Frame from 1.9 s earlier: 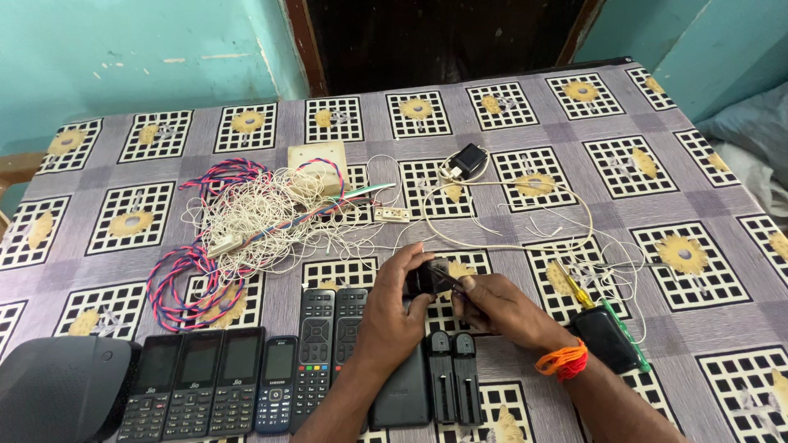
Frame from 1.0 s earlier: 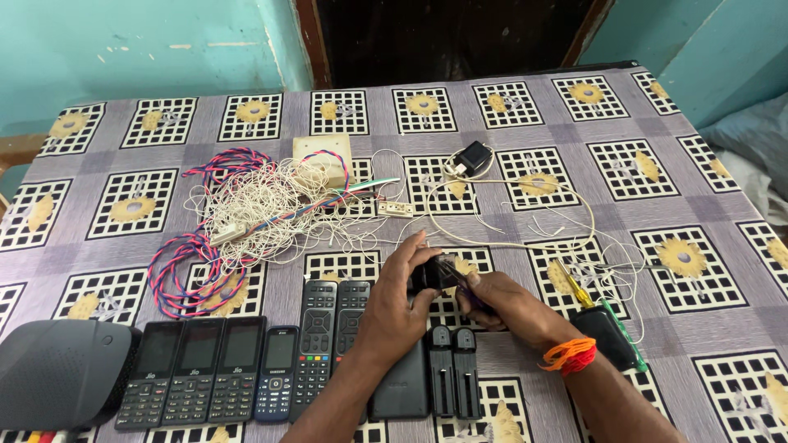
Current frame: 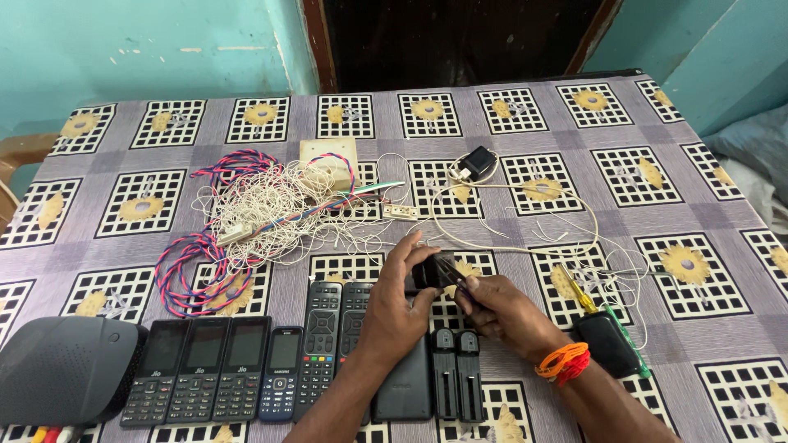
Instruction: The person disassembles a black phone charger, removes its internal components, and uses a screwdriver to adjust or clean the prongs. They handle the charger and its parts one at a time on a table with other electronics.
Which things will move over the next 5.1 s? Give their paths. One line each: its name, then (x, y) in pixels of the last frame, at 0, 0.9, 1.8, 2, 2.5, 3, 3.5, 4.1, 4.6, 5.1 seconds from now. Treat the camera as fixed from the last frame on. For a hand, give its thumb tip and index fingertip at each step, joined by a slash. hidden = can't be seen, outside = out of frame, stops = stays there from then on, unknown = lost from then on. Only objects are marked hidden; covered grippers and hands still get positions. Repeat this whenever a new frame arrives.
black phone charger: (427, 273) (427, 275) (442, 288) (444, 287) (443, 287) (443, 287) (439, 281) (438, 277) (439, 280) (448, 282)
left hand: (437, 291)/(416, 232) (436, 294)/(414, 232) (434, 285)/(440, 266) (431, 283)/(439, 275) (428, 282)/(437, 277) (429, 281)/(437, 272) (434, 284)/(426, 274) (428, 276)/(427, 272) (430, 278)/(429, 274) (442, 288)/(439, 279)
right hand: (470, 278)/(470, 312) (470, 278)/(477, 318) (465, 283)/(480, 317) (464, 285)/(489, 320) (463, 286)/(486, 322) (462, 286)/(477, 320) (464, 281)/(460, 316) (467, 280)/(468, 287) stops

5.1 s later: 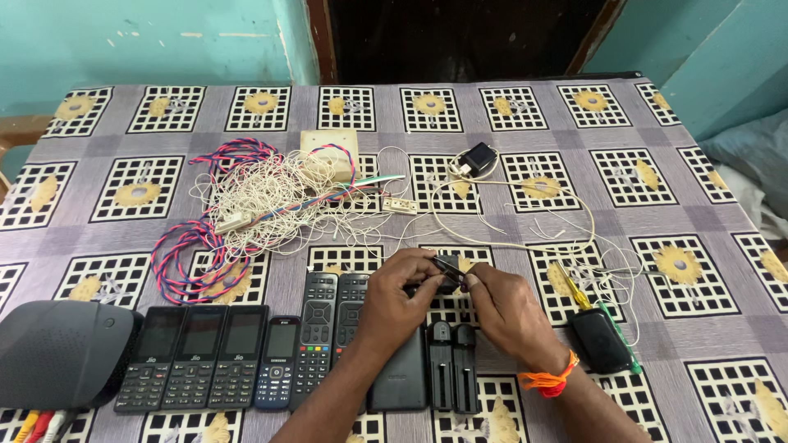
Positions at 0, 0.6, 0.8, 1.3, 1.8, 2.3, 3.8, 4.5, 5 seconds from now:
left hand: (438, 279)/(436, 270) (437, 277)/(433, 267) (436, 277)/(432, 269) (438, 278)/(434, 272) (428, 270)/(429, 247) (426, 261)/(424, 249) (437, 278)/(438, 271) stops
right hand: (470, 276)/(470, 280) (465, 279)/(469, 283) (465, 278)/(466, 272) (456, 291)/(475, 287) (460, 287)/(474, 284) (452, 287)/(472, 290) stops

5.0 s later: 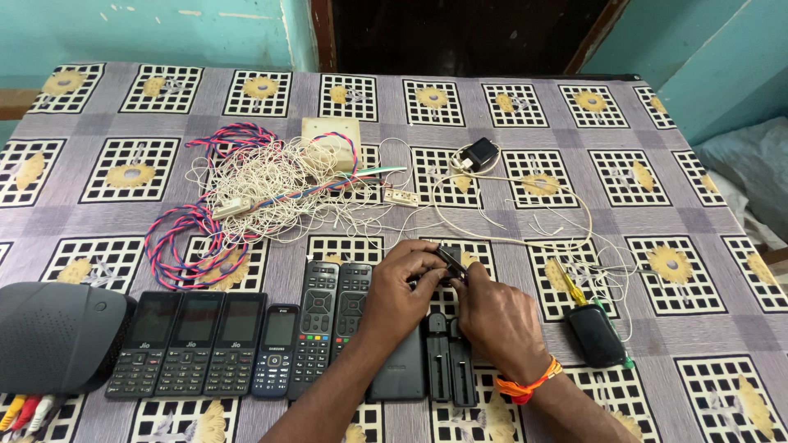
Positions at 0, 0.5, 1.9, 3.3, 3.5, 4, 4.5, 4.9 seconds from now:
right hand: (455, 282)/(474, 291) (451, 285)/(468, 289) (466, 288)/(477, 279) (465, 289)/(472, 286) (465, 287)/(473, 288) (470, 280)/(463, 309) (470, 277)/(472, 314) (465, 275)/(474, 315)

